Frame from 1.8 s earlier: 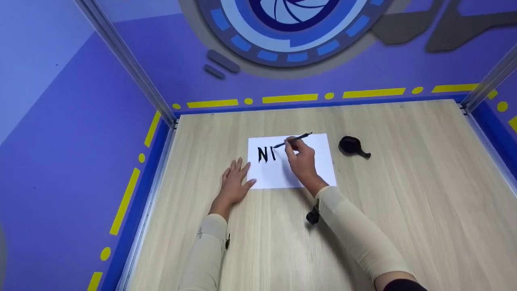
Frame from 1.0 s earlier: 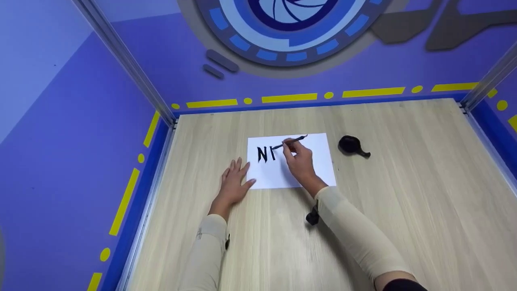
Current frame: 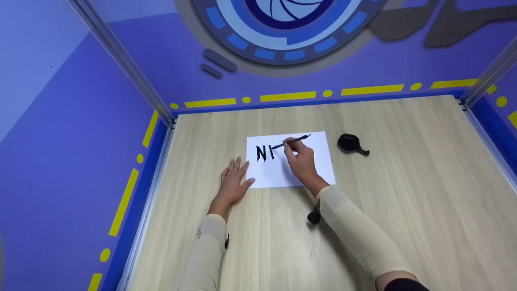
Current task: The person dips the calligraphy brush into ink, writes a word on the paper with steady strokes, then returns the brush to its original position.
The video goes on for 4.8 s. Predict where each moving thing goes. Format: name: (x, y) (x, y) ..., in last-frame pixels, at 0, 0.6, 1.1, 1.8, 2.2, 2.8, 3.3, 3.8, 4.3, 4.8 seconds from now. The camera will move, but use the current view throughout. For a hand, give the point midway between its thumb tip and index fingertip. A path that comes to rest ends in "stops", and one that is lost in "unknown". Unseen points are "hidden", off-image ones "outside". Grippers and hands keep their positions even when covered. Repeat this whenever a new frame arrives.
black calligraphy brush: (292, 141) (292, 140) (289, 136) (295, 133) (297, 136) (293, 139) (293, 139) (292, 139) (306, 133) (299, 135)
right hand: (287, 146) (288, 146) (286, 142) (290, 140) (292, 142) (289, 145) (288, 145) (289, 147) (300, 140) (295, 141)

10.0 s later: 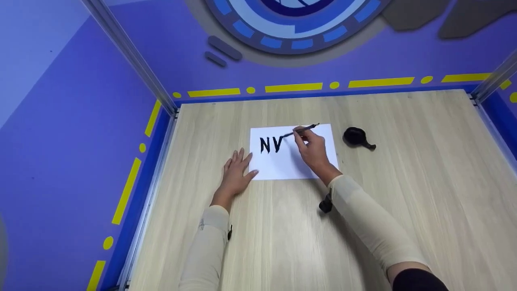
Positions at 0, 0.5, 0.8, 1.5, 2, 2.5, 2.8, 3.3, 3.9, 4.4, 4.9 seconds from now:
black calligraphy brush: (300, 130) (298, 132) (306, 127) (312, 130) (311, 131) (309, 130) (306, 131) (302, 132) (303, 128) (311, 122) (313, 129)
right hand: (296, 136) (293, 137) (300, 133) (306, 134) (305, 135) (304, 136) (302, 137) (298, 138) (299, 139) (305, 132) (308, 135)

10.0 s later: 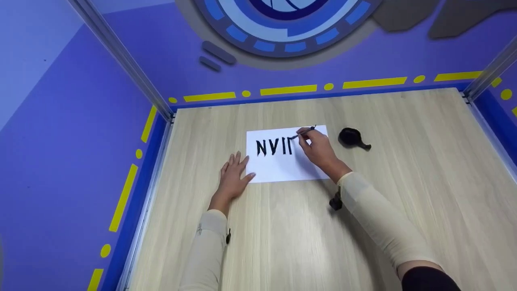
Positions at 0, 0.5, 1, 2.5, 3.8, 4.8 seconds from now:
black calligraphy brush: (303, 133) (304, 135) (297, 139) (328, 128) (318, 132) (318, 128)
right hand: (301, 138) (302, 142) (296, 147) (322, 134) (315, 138) (315, 138)

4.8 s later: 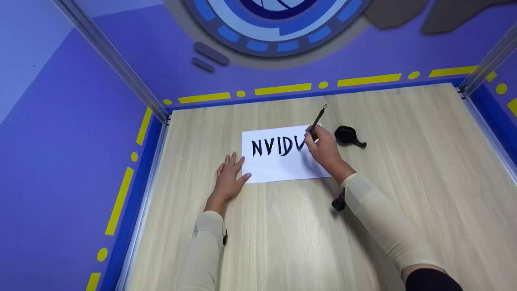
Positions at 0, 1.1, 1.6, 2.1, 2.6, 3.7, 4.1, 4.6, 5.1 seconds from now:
black calligraphy brush: (313, 127) (329, 124) (329, 125) (325, 125) (323, 126) (321, 128) (321, 127) (328, 124) (332, 129)
right hand: (310, 138) (324, 131) (324, 132) (320, 131) (319, 132) (317, 135) (316, 136) (323, 134) (326, 133)

